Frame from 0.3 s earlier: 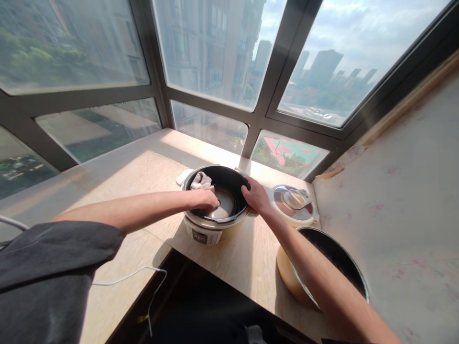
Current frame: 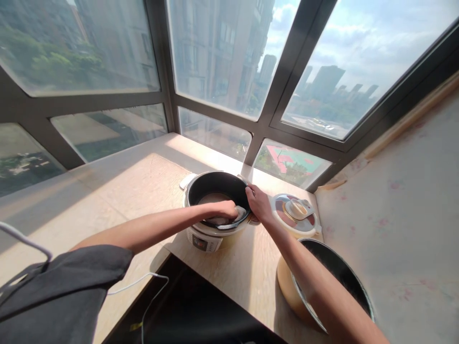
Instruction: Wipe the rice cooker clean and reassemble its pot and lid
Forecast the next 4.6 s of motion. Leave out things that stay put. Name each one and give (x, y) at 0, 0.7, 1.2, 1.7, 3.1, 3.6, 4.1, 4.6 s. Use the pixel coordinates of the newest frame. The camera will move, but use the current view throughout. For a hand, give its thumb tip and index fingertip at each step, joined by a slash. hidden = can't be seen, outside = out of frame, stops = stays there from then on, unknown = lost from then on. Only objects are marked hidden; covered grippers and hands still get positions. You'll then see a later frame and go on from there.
beige and grey cleaning cloth: (231, 216) (234, 208) (221, 162) (197, 184) (222, 183) (239, 194) (252, 199) (239, 218)
left hand: (231, 219)/(230, 220) (241, 209)/(242, 207) (222, 172)/(224, 166) (193, 175)/(197, 171) (226, 182)/(237, 175) (248, 193)/(257, 187) (248, 209)/(259, 207) (239, 232)/(245, 231)
right hand: (247, 188)/(243, 188) (250, 190)/(246, 187) (249, 189)/(245, 187) (250, 191)/(246, 187) (256, 186)/(253, 189) (272, 187)/(268, 189) (285, 206)/(278, 202) (281, 216)/(278, 213)

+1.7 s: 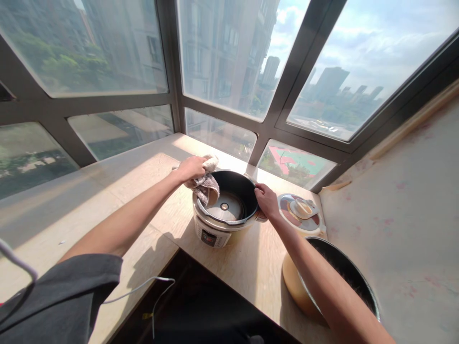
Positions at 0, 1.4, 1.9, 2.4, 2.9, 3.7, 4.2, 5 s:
beige and grey cleaning cloth: (206, 182) (229, 180) (246, 191) (259, 196) (247, 213) (202, 180) (203, 162) (182, 195)
left hand: (202, 172)/(205, 169) (233, 180)/(244, 173) (255, 191)/(263, 185) (255, 205)/(266, 204) (247, 226)/(253, 226) (201, 192)/(198, 172) (201, 167)/(194, 153) (184, 198)/(178, 196)
right hand: (257, 189)/(253, 185) (263, 184)/(260, 186) (278, 185)/(274, 187) (291, 204)/(284, 200) (288, 212)/(284, 210) (272, 196)/(272, 195) (264, 199)/(263, 198) (265, 201)/(263, 198)

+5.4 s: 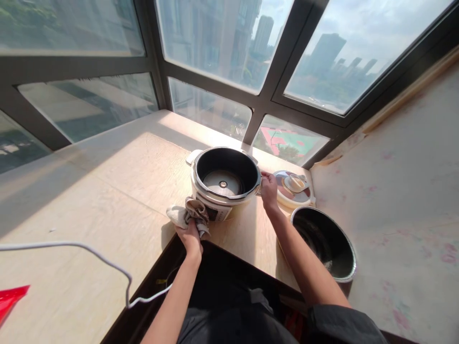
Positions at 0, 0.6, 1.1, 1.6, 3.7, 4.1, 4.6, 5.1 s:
beige and grey cleaning cloth: (203, 203) (251, 253) (253, 240) (270, 251) (246, 205) (247, 196) (241, 219) (241, 224)
yellow and white rice cooker body: (225, 183) (225, 184) (224, 183) (224, 183) (222, 173) (218, 173) (218, 174) (224, 175)
right hand: (263, 177)/(260, 174) (263, 178)/(262, 178) (270, 268)/(268, 260) (279, 259)/(267, 242) (249, 198)/(249, 193) (254, 189)/(253, 190) (246, 215)/(246, 211) (247, 218)/(247, 215)

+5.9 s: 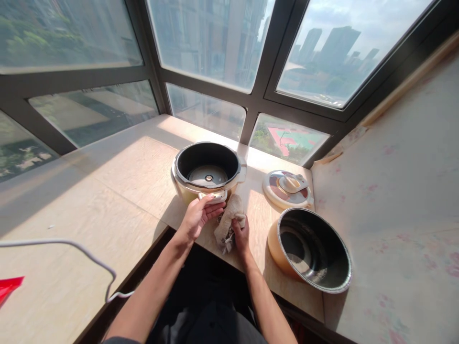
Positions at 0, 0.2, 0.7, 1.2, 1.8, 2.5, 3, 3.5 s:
beige and grey cleaning cloth: (229, 224) (228, 217) (245, 208) (239, 210) (231, 212) (241, 186) (225, 201) hidden
yellow and white rice cooker body: (207, 175) (210, 175) (207, 184) (196, 185) (197, 184) (196, 183) (192, 181) (189, 184)
left hand: (215, 195)/(218, 195) (210, 199)/(214, 199) (181, 202)/(183, 207) (154, 191)/(153, 192) (178, 183)/(165, 178) (168, 178)/(161, 166) (161, 167)/(164, 154) (157, 162)/(159, 151)
right hand: (233, 218)/(235, 213) (230, 217)/(241, 205) (248, 199)/(250, 193) unknown

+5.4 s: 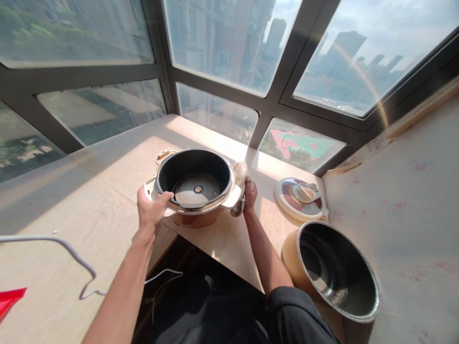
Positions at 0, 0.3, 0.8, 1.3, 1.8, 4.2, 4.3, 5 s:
beige and grey cleaning cloth: (240, 187) (227, 201) (219, 208) (222, 205) (228, 177) (254, 257) (254, 255) (261, 260)
yellow and white rice cooker body: (195, 187) (186, 188) (177, 188) (177, 189) (172, 187) (195, 184) stops
left hand: (172, 192)/(156, 184) (156, 185)/(148, 175) (145, 178)/(145, 169) (151, 190)/(127, 192) (161, 196)/(140, 189) (151, 193)/(157, 190) (150, 210)/(144, 206) (240, 241)/(237, 233)
right hand: (247, 181)/(244, 182) (235, 191)/(232, 196) (228, 201)/(227, 197) (228, 193)/(227, 197) (236, 169)/(235, 170) (266, 243)/(260, 246) (267, 244)/(262, 246) (278, 251)/(269, 245)

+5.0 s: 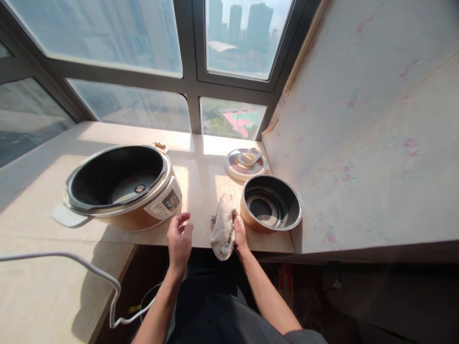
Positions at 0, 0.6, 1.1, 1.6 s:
beige and grey cleaning cloth: (223, 227) (226, 234) (219, 229) (213, 224)
yellow and white rice cooker body: (122, 187) (122, 187) (130, 185) (137, 184)
left hand: (192, 221)/(189, 215) (120, 222)/(94, 218) unknown
right hand: (233, 213)/(229, 212) (234, 218)/(232, 218) (226, 215)/(229, 224) (219, 210)/(220, 216)

